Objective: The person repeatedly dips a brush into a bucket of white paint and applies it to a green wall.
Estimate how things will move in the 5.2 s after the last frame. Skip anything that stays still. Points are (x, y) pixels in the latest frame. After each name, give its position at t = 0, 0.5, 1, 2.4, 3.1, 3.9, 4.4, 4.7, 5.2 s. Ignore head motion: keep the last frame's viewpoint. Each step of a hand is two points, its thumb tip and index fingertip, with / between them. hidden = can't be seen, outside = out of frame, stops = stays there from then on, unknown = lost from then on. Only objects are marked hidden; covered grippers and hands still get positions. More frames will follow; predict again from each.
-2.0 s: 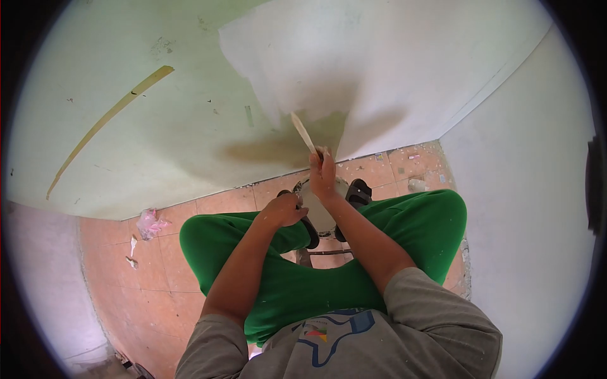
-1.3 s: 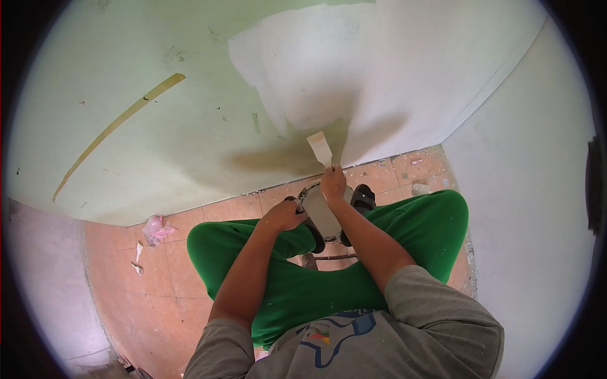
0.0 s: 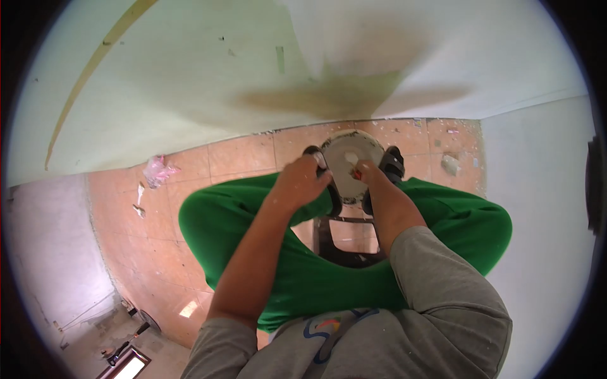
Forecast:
paintbrush with yellow and red handle: (354, 165) (350, 167) hidden (408, 116) (435, 106) (448, 107) (429, 108) (450, 103) (459, 93)
left hand: (328, 175)/(318, 168) (334, 174)/(329, 166) (340, 186)/(331, 176) (354, 158)/(350, 129) (360, 180)/(351, 167) (360, 179)/(345, 174) (356, 180)/(348, 170) (361, 182)/(343, 181) (353, 183)/(346, 170)
right hand: (354, 169)/(354, 169) (348, 169)/(348, 170) (351, 189)/(351, 182) (417, 143)/(423, 136) (434, 130)/(445, 111) (447, 125)/(457, 113) (428, 123)/(438, 113) (449, 119)/(458, 106) (456, 118)/(467, 104)

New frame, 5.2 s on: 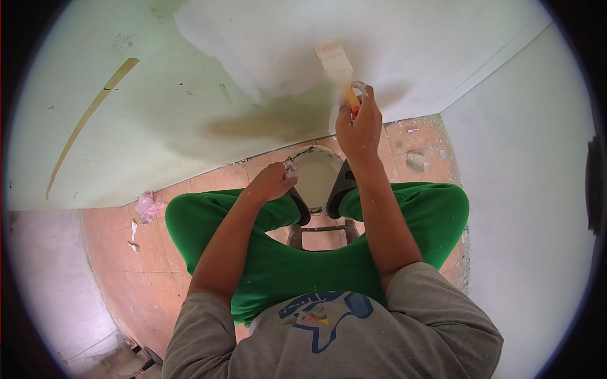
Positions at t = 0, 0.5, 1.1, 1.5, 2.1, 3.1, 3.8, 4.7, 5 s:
paintbrush with yellow and red handle: (344, 80) (338, 116) (345, 73) (340, 116) (346, 83) (330, 127) (341, 69) (317, 123) (308, 94)
right hand: (347, 99)/(356, 86) (340, 129)/(348, 116) (346, 97)/(356, 83) (342, 128)/(351, 113) (352, 98)/(367, 83) (334, 128)/(331, 135) (357, 88)/(344, 85) (321, 129)/(315, 131) (316, 98)/(308, 104)

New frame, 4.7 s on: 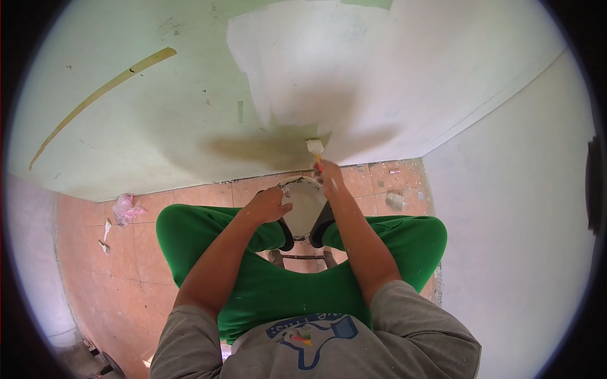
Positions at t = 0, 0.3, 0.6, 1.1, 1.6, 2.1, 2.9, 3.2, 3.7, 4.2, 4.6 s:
paintbrush with yellow and red handle: (317, 154) (322, 127) (323, 115) (312, 123) (309, 155) (324, 149) (338, 129) (328, 153) (347, 128) (345, 130) (333, 153)
right hand: (320, 161)/(314, 162) (328, 131)/(320, 136) (332, 132)/(322, 137) (313, 144)/(309, 142) (309, 167)/(305, 170) (328, 157)/(325, 164) (338, 140)/(336, 149) (329, 161)/(326, 168) (350, 138)/(344, 150) (348, 140)/(345, 147) (336, 159)/(337, 165)

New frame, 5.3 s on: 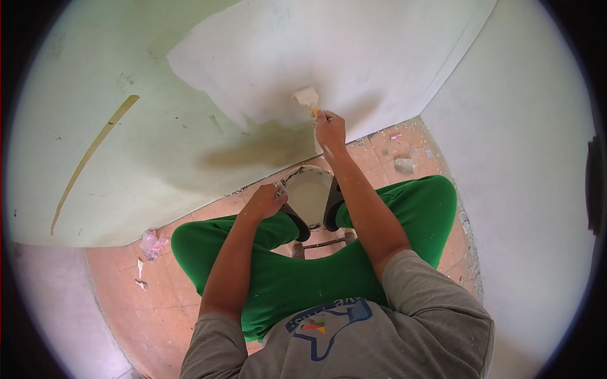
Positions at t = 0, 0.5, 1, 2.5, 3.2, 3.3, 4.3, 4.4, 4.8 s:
paintbrush with yellow and red handle: (312, 105) (304, 71) (281, 140) (308, 172) (272, 149) (269, 145) (271, 156) (269, 155) (258, 148)
left hand: (287, 197)/(283, 194) (284, 201)/(280, 197) (281, 199)/(277, 197) (283, 202)/(278, 195) (270, 161)/(281, 163) (271, 159)/(280, 158) (273, 161)/(280, 160) (271, 160)/(278, 159) (262, 154)/(268, 153)
right hand: (318, 110)/(311, 118) (316, 90)/(306, 93) (285, 146)/(286, 149) (313, 162)/(316, 169) (284, 170)/(285, 162) (280, 172)/(282, 163) (286, 166)/(283, 170) (281, 169)/(278, 173) (267, 166)/(264, 168)

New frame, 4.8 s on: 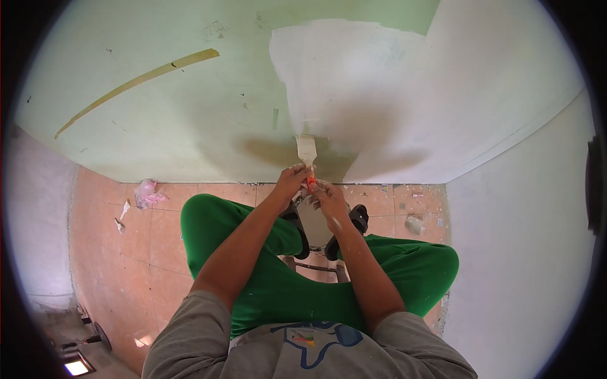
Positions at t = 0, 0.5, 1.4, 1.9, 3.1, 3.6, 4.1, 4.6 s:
paintbrush with yellow and red handle: (308, 161) (309, 150) (306, 155) (307, 157) (324, 157) (331, 134) (333, 159) (325, 172)
left hand: (309, 169)/(314, 169) (311, 159)/(317, 157) (308, 164)/(308, 167) (311, 162)/(309, 169) (327, 164)/(324, 169) (331, 156)/(329, 153) (335, 173)/(333, 175) (328, 176)/(328, 181)
right hand: (312, 183)/(306, 183) (312, 175)/(309, 171) (304, 187)/(304, 184) (309, 178)/(307, 178) (326, 172)/(322, 174) (331, 171)/(328, 166) (334, 187)/(332, 187) (326, 183)/(322, 188)

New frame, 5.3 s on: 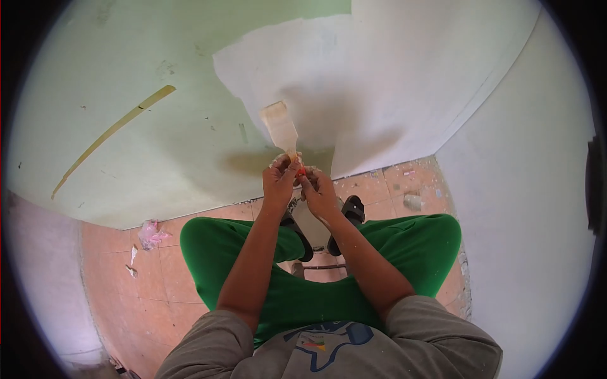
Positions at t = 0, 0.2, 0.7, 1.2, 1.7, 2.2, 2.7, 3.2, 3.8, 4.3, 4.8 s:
paintbrush with yellow and red handle: (288, 141) (293, 141) (303, 164) (305, 179) (304, 159) (299, 142) (292, 140) (309, 160) (303, 173) (283, 161) (273, 152)
left hand: (296, 160)/(299, 154) (301, 156)/(302, 153) (306, 171)/(306, 177) (309, 180)/(310, 186) (306, 165)/(310, 166) (301, 159)/(305, 150) (299, 160)/(300, 150) (312, 166)/(312, 172) (307, 178)/(306, 186) (287, 164)/(287, 173) (277, 162)/(278, 165)
right hand: (300, 175)/(297, 172) (303, 171)/(301, 167) (302, 191)/(304, 189) (308, 189)/(306, 193) (308, 172)/(304, 175) (301, 171)/(296, 169) (295, 176)/(293, 174) (311, 185)/(311, 186) (303, 192)/(305, 196) (289, 184)/(287, 185) (282, 185)/(282, 179)

